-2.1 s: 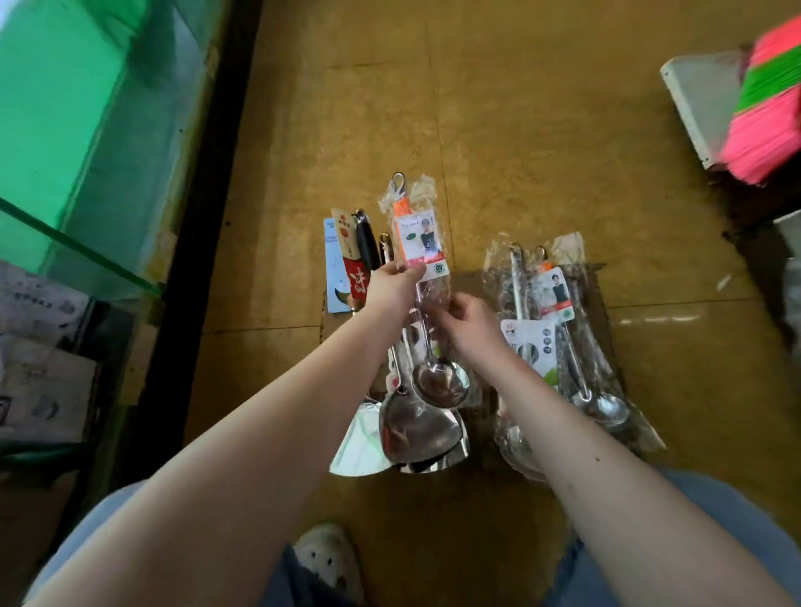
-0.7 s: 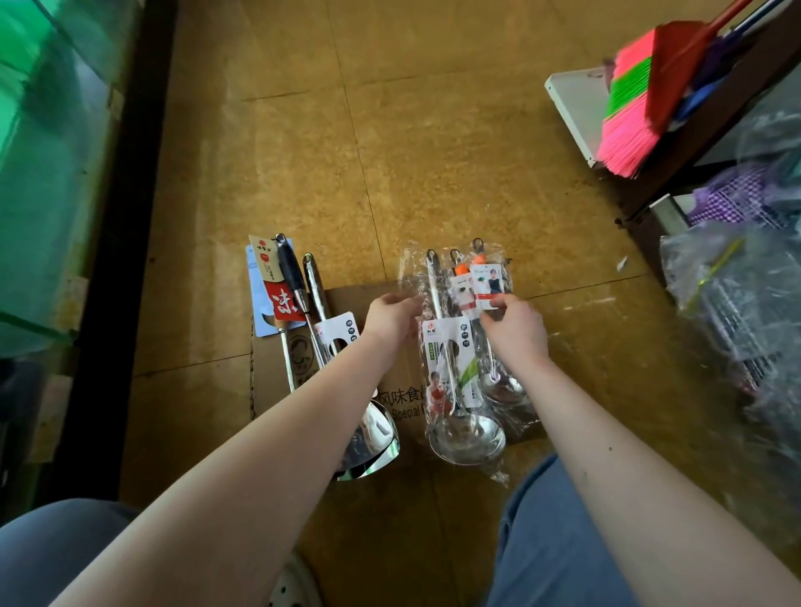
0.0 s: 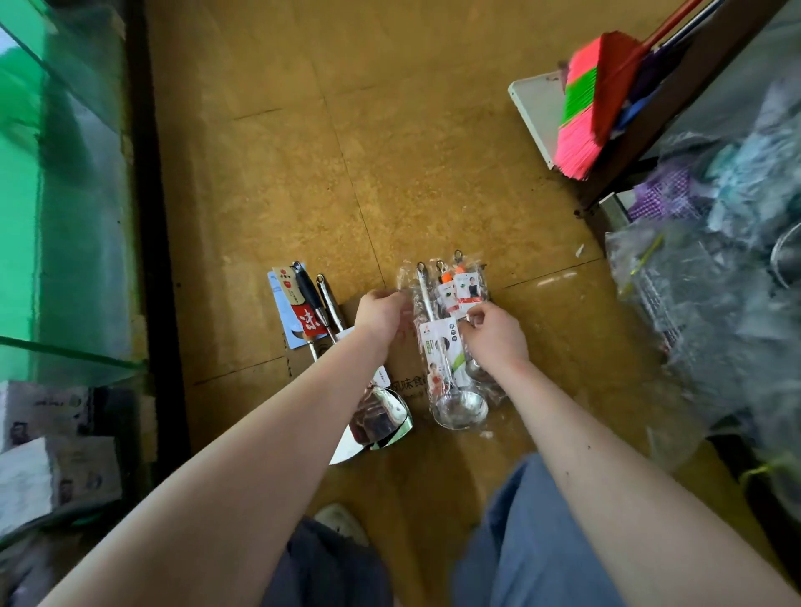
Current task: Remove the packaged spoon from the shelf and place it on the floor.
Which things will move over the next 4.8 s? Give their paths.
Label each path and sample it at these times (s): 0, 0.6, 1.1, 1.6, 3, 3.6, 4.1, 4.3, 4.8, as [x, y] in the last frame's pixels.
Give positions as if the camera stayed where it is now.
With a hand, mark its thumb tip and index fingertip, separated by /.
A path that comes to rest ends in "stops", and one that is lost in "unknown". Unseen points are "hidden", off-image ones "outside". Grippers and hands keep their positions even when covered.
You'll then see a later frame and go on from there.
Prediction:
left hand: [407, 295]/[401, 294] outside unknown

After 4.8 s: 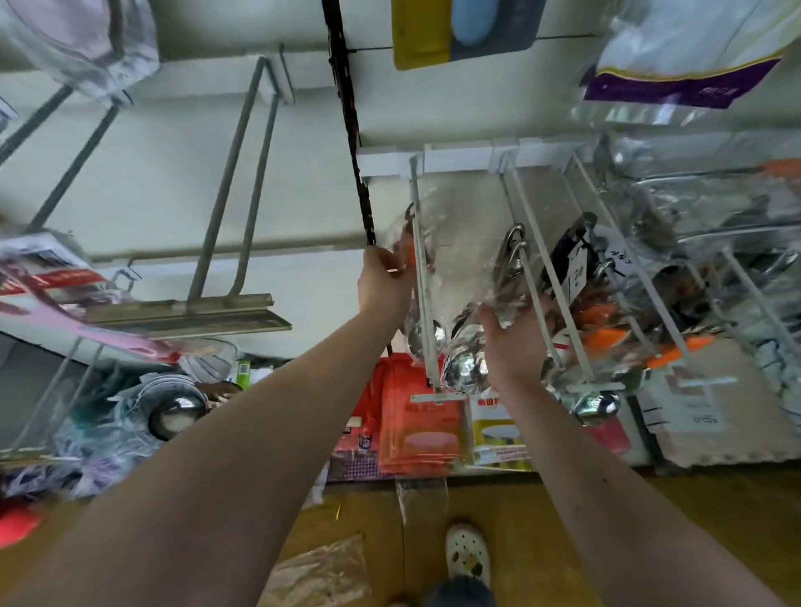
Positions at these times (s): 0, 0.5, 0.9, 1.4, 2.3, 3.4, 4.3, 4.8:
packaged orange-handled ladle: [417, 282] [420, 292] [413, 304] [417, 365] [416, 471] outside hidden hidden
packaged large steel ladle: [492, 313] [490, 324] [485, 330] [501, 366] [529, 460] outside hidden hidden
left hand: [412, 254]/[395, 262] [419, 300]/[421, 292] [412, 305]/[413, 286] [418, 342]/[421, 327] [434, 462]/[423, 421] unknown
right hand: [488, 305]/[513, 302] [491, 308]/[511, 305] [485, 294]/[495, 303] [504, 343]/[509, 365] [542, 466]/[544, 442] outside unknown

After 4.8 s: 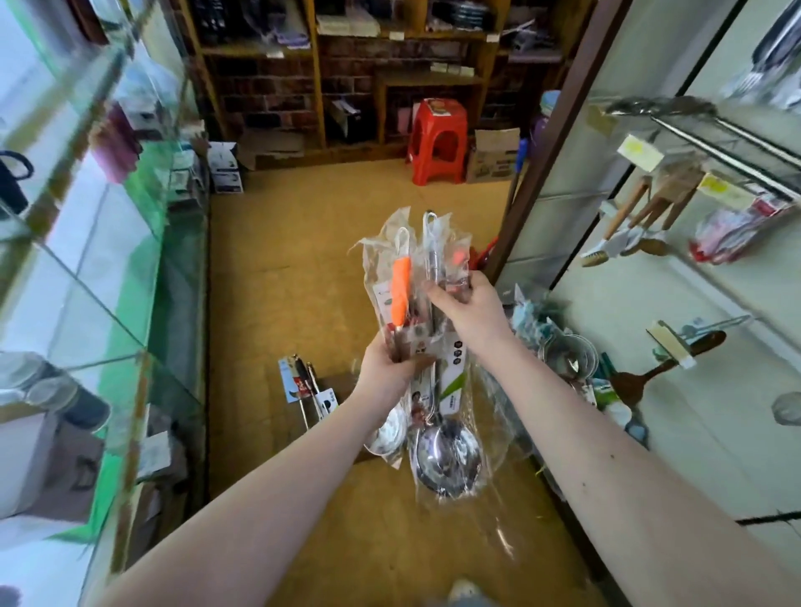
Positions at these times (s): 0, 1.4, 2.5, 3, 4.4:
packaged orange-handled ladle: [396, 340] [409, 234] [363, 372] [364, 384] [369, 393]
packaged large steel ladle: [441, 357] [428, 263] [385, 377] [382, 389] [388, 399]
left hand: [437, 354]/[423, 330] [414, 276]/[397, 261] [365, 392]/[360, 377] [362, 397]/[356, 390] [363, 386]/[352, 384]
right hand: [421, 274]/[451, 269] [422, 256]/[422, 259] [381, 368]/[391, 366] [380, 379]/[391, 372] [380, 383]/[381, 376]

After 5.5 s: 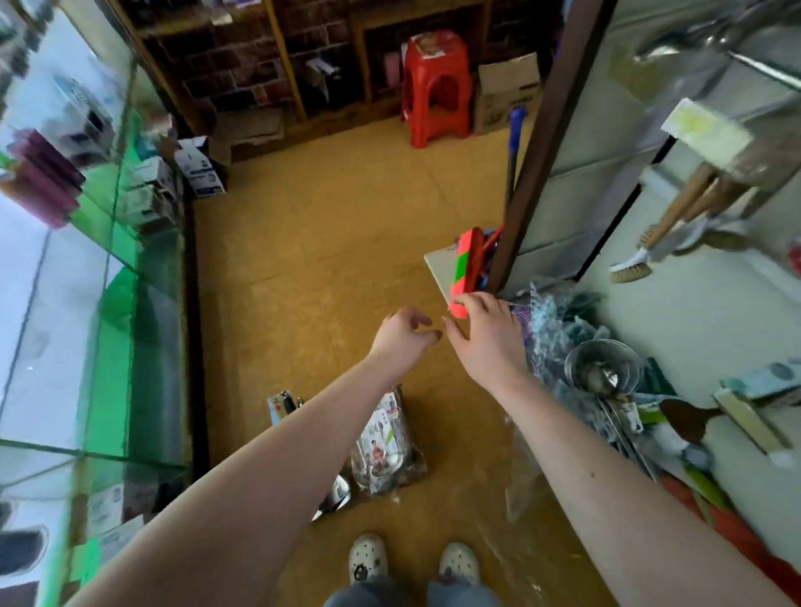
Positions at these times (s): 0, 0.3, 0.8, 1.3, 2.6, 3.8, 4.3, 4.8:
left hand: [438, 333]/[430, 323] [523, 369]/[516, 356] outside unknown
right hand: [445, 315]/[453, 297] [550, 328]/[563, 308] outside unknown

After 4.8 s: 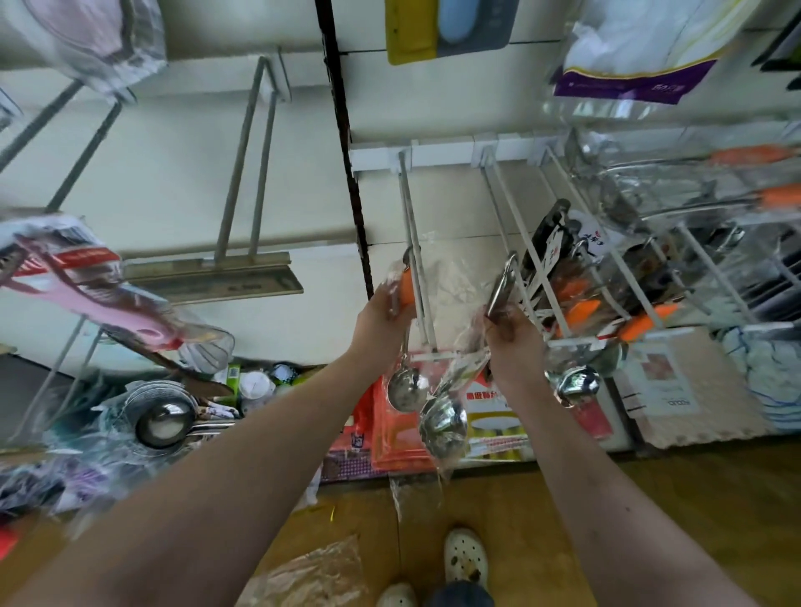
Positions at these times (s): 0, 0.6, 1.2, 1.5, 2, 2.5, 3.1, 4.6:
packaged orange-handled ladle: [407, 325] [414, 398] [410, 544] outside hidden hidden hidden outside
packaged large steel ladle: [473, 353] [500, 420] [524, 480] [533, 570] outside hidden hidden outside
left hand: [405, 304]/[404, 278] [422, 373]/[420, 354] [433, 505]/[400, 447] outside/[336, 562] unknown
right hand: [484, 317]/[483, 314] [510, 384]/[507, 380] [533, 468]/[537, 424] [556, 600]/[553, 546] unknown

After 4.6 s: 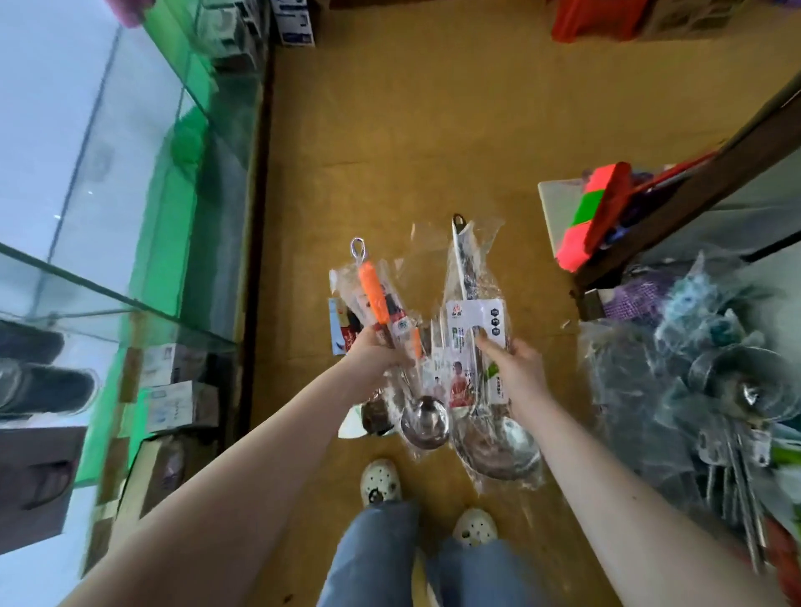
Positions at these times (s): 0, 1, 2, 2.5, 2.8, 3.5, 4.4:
packaged orange-handled ladle: [390, 343] [423, 360] [419, 365] [421, 368] [421, 368] [421, 368] hidden
packaged large steel ladle: [478, 348] [451, 359] [448, 359] [451, 362] [451, 362] [451, 362] hidden
left hand: [411, 371]/[404, 343] [420, 362]/[416, 349] [430, 368]/[423, 340] [420, 349]/[413, 336] [424, 341]/[413, 326] [638, 274]/[635, 246] unknown
right hand: [475, 330]/[506, 332] [450, 354]/[462, 346] [441, 359]/[443, 340] [448, 349]/[450, 334] [458, 352]/[460, 333] [703, 300]/[717, 260] unknown

